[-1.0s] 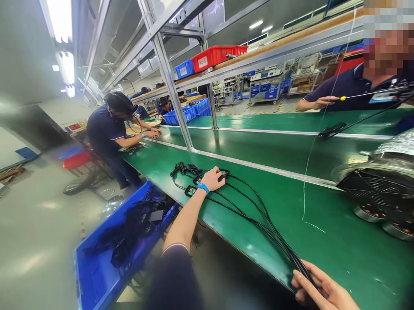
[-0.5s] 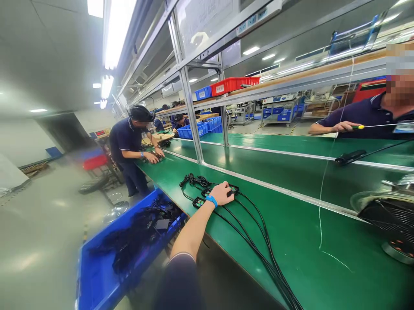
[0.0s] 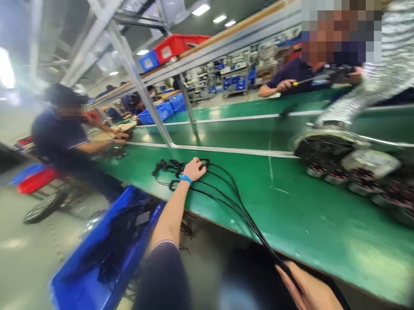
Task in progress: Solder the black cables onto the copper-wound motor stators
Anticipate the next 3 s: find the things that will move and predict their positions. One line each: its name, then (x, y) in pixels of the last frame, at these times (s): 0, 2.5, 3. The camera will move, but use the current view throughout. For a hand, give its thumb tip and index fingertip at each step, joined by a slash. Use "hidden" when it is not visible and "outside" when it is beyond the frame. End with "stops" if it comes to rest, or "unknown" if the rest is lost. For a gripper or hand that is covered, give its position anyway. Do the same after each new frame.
black cable bundle with circuit boards: (217, 194) (203, 178) (209, 171)
left hand: (204, 167)/(202, 166) (187, 168)/(191, 159) (239, 208)/(255, 201)

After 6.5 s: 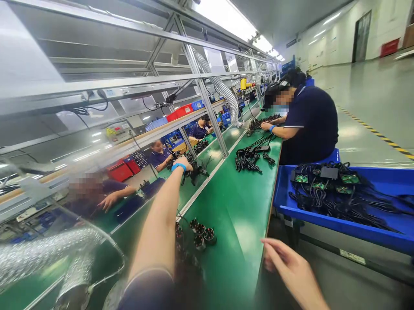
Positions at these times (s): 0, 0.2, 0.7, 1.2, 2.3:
black cable bundle with circuit boards: (193, 172) (197, 164) outside hidden hidden
left hand: (192, 171)/(186, 164) (188, 162)/(181, 152) unknown
right hand: (256, 240)/(252, 239) (234, 206)/(220, 214) unknown

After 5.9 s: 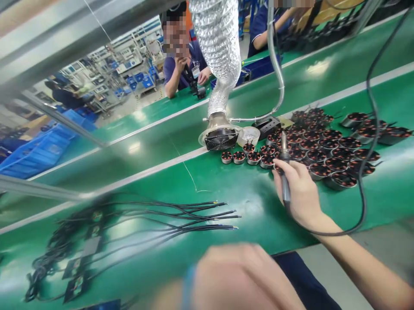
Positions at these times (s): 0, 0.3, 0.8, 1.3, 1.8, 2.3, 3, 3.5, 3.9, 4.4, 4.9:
soldering iron: (285, 177) (271, 168) (275, 168) (273, 167) (251, 188) (225, 177) (225, 173) (229, 174) (228, 175) (224, 174) (220, 174)
copper-wound motor stator: (226, 158) (226, 158) (226, 158) (226, 159) (217, 178) (213, 177) (212, 176) (213, 177) (212, 177) (213, 176) (208, 179)
thin silver solder wire: (188, 171) (186, 168) (184, 171) (195, 144) (179, 165) (176, 167) (188, 153) (190, 158) (194, 158) (187, 175) (188, 155)
left hand: (261, 272)/(277, 285) (209, 184)/(210, 183) (206, 190)/(205, 194) (230, 161)/(230, 157) (215, 173)/(215, 175) (202, 174)/(203, 180) (214, 165)/(213, 172) (222, 167)/(218, 175) (218, 170)/(217, 175) (212, 203)/(212, 204) (202, 179)/(204, 181)
right hand: (275, 172)/(274, 159) (269, 169)/(263, 156) (266, 169)/(262, 157) (268, 169)/(264, 159) (242, 191)/(238, 178) (216, 181)/(215, 168) (216, 180)/(215, 167) (218, 179)/(219, 167) (220, 178)/(218, 167) (215, 180)/(214, 166) (209, 180)/(208, 167)

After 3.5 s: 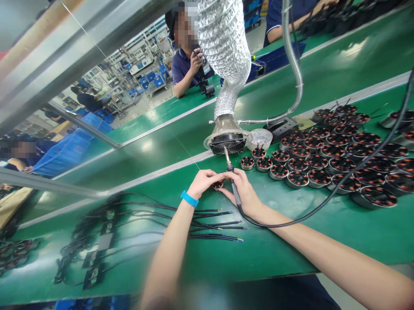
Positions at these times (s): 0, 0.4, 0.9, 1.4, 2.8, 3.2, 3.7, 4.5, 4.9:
soldering iron: (234, 183) (232, 184) (229, 182) (223, 183) (212, 190) (216, 190) (224, 187) (240, 188) (244, 186)
copper-wound motor stator: (217, 183) (216, 184) (217, 183) (210, 187) (207, 188) (209, 188) (211, 186) stops
thin silver solder wire: (195, 163) (198, 163) (190, 179) (189, 161) (180, 170) (176, 178) (183, 174) stops
left hand: (226, 175)/(223, 182) (222, 177)/(222, 182) (216, 211)/(215, 212) (204, 187)/(206, 189) (204, 190)/(203, 192) (207, 196)/(207, 200) (206, 189)/(207, 193) (205, 187)/(205, 190) (205, 187)/(205, 190)
right hand: (222, 187)/(223, 174) (224, 186)/(222, 175) (219, 188)/(218, 173) (212, 189)/(211, 175) (198, 194)/(198, 183) (209, 192)/(204, 184) (216, 184)/(212, 176) (225, 183)/(220, 186) (229, 180)/(225, 183)

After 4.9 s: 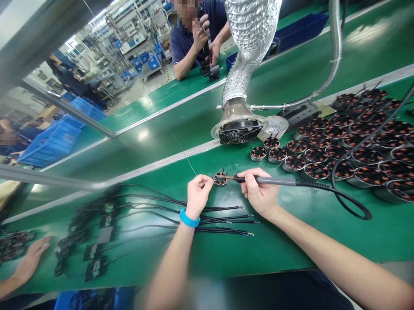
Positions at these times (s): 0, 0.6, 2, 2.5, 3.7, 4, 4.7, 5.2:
soldering iron: (262, 180) (239, 178) (228, 184) (235, 183) (262, 190) (260, 189) stops
thin silver solder wire: (191, 167) (192, 167) (198, 159) (197, 158) (191, 163) stops
right hand: (245, 173)/(239, 177) (228, 179)/(226, 165) (221, 182)/(214, 175) (225, 183)/(221, 172) (242, 184)/(237, 185) (241, 184)/(237, 185) (244, 181)/(238, 182) (244, 180)/(239, 182)

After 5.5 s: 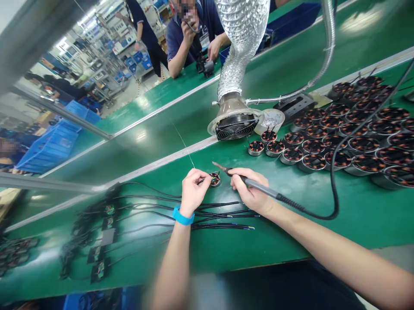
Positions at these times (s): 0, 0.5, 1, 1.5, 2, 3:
soldering iron: (251, 183) (226, 181) (226, 182) (224, 182) (229, 179) (256, 179)
right hand: (234, 175)/(228, 173) (218, 178)/(209, 171) (219, 180)/(211, 172) (220, 180)/(209, 175) (222, 176)/(214, 169) (237, 173)/(231, 177)

